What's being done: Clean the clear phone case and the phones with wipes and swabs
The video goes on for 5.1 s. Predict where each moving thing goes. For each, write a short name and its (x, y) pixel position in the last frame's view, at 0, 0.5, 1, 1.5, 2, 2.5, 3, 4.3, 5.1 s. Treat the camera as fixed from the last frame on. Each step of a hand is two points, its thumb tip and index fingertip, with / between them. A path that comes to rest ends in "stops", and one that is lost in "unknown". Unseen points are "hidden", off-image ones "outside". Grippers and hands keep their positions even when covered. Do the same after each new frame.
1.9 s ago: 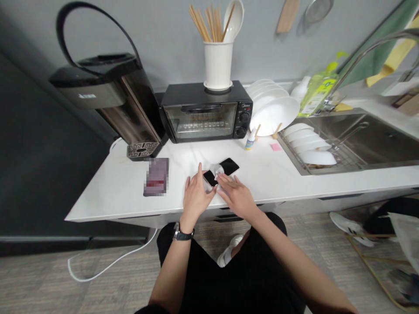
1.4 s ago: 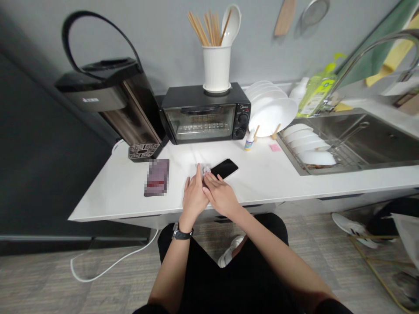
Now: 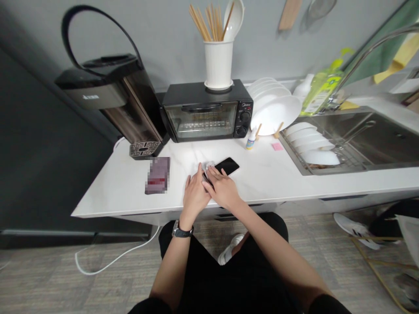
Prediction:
white cleaning wipe: (209, 168) (226, 161) (212, 178) (227, 164) (216, 177) (209, 172) (229, 164) (214, 176) (225, 169)
right hand: (208, 185)/(207, 171) (223, 174)/(226, 162) (213, 194)/(213, 179) (221, 176)/(227, 165) (220, 190)/(220, 177) (209, 186)/(213, 170) (226, 175)/(232, 163) (223, 187)/(222, 175) (230, 180)/(233, 167)

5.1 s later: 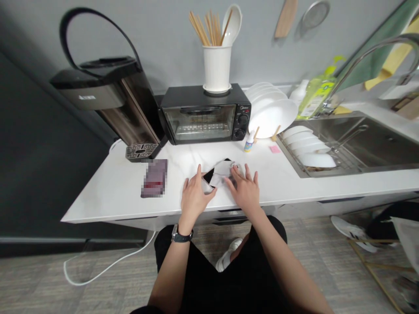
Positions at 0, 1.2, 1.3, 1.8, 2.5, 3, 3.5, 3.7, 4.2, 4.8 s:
white cleaning wipe: (224, 171) (206, 179) (210, 177) (206, 175) (208, 177) (213, 179) (220, 172) (224, 161) (223, 169) (218, 173)
right hand: (229, 181)/(232, 168) (212, 197)/(210, 181) (221, 193)/(219, 179) (210, 190)/(210, 175) (211, 189)/(211, 174) (219, 189)/(221, 173) (227, 185)/(228, 171) (223, 173)/(227, 160) (228, 180)/(229, 166) (226, 186)/(227, 171)

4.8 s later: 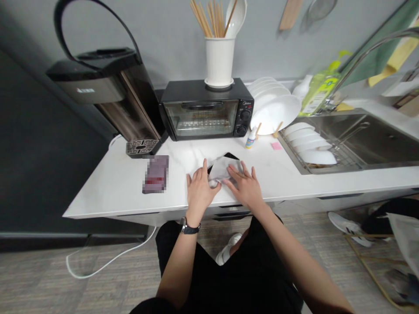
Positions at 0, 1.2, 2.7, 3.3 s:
right hand: (229, 182)/(230, 168) (216, 191)/(216, 173) (231, 182)/(227, 171) (223, 186)/(220, 173)

